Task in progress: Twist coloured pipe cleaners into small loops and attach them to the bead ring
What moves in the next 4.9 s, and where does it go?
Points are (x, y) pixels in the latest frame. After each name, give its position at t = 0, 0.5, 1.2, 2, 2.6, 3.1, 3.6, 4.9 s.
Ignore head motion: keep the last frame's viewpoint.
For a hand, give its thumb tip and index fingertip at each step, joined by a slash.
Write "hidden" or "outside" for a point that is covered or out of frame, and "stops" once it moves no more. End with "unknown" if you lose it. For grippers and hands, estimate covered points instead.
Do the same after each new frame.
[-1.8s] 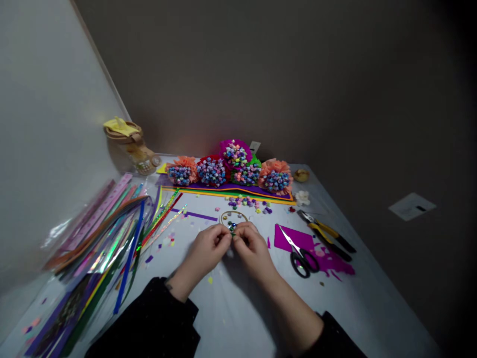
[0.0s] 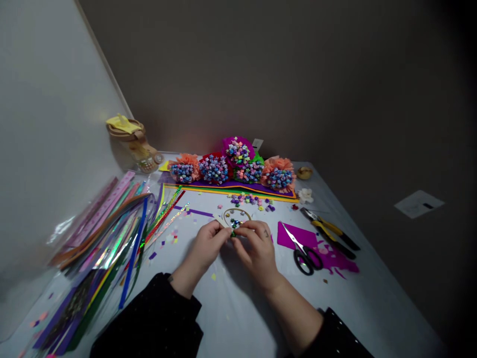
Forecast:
right hand: (237, 237)/(234, 233) (241, 234)/(239, 237) (243, 235)/(243, 241) (242, 236)/(241, 241) (240, 235)/(240, 240) (239, 232)/(240, 239) (240, 234)/(239, 239) (241, 235)/(240, 233)

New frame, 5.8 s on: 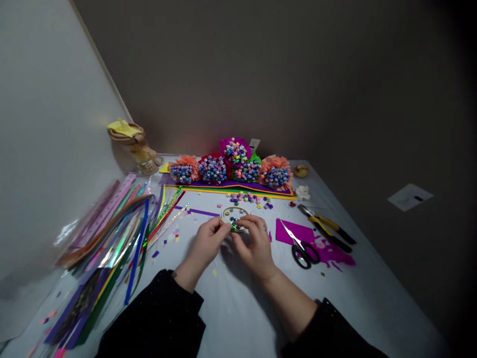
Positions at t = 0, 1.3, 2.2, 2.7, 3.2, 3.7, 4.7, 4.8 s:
right hand: (238, 233)/(236, 226) (236, 229)/(238, 233) (235, 230)/(235, 231) (236, 230)/(239, 233) (236, 235)/(239, 238) (237, 229)/(237, 235) stops

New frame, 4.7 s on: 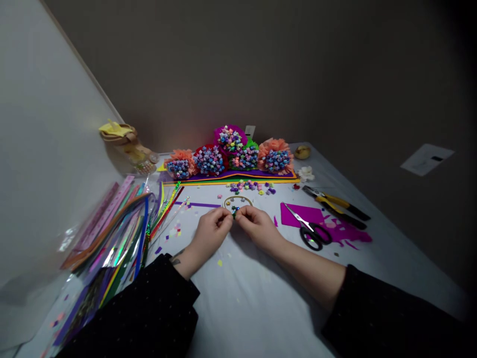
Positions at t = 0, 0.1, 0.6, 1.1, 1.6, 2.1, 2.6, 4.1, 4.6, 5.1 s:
shiny green folded strip: (234, 217) (234, 217) (236, 216) (237, 217) (235, 219) (238, 218) (235, 215) (228, 211) (223, 206) (222, 206)
black-handled scissors: (309, 227) (309, 227) (309, 227) (309, 227) (309, 227) (309, 227) (309, 227) (285, 209) (245, 224) (245, 226)
left hand: (230, 218)/(232, 223) (230, 217)/(231, 223) (232, 218)/(233, 222) (233, 218)/(233, 223) (233, 219)/(235, 224) (235, 219)/(234, 224) (234, 215)/(233, 221) (229, 210)/(227, 212) (224, 205)/(222, 208) (224, 206)/(222, 208)
right hand: (236, 217)/(238, 222) (236, 218)/(238, 222) (239, 215)/(243, 217) (240, 218)/(241, 221) (238, 222)/(241, 226) (240, 219)/(241, 221) (238, 217)/(240, 222) (280, 219)/(285, 221) (250, 239)/(251, 232) (251, 240)/(250, 236)

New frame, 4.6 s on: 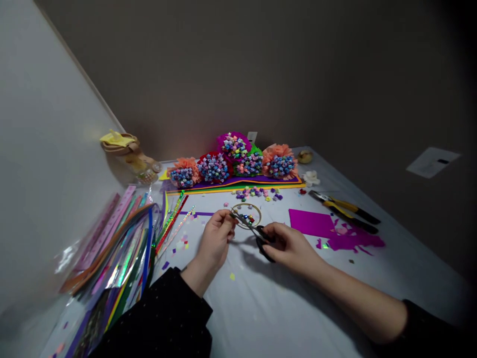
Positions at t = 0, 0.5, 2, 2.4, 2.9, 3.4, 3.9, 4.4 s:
shiny green folded strip: (233, 215) (233, 215) (246, 238) (238, 223) (248, 229) (249, 229) (251, 227) (253, 233)
black-handled scissors: (256, 233) (257, 235) (294, 214) stops
left hand: (235, 214)/(232, 217) (235, 215)/(231, 217) (249, 235)/(245, 241) (241, 231)/(237, 234) (252, 235)/(250, 237) (249, 234)/(248, 238) (248, 230)/(247, 235) (251, 235)/(251, 244)
right hand: (263, 248)/(262, 241) (263, 249)/(262, 244) (276, 230)/(268, 232) (249, 220)/(241, 220) (251, 231)/(252, 235) (251, 228)/(252, 233) (252, 229)/(255, 234) (257, 235)/(258, 238)

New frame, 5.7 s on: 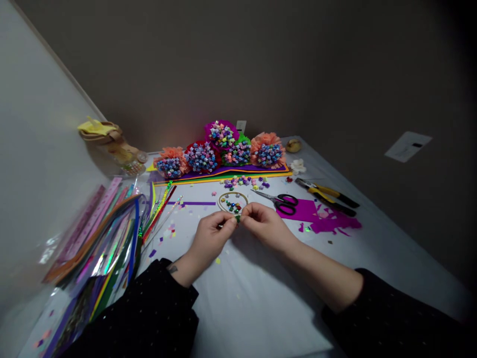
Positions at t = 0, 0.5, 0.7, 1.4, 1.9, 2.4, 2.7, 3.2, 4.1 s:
left hand: (234, 220)/(236, 226) (232, 217)/(234, 225) (233, 219)/(235, 227) (234, 220)/(236, 228) (234, 220)/(238, 222) (235, 224)/(243, 218) stops

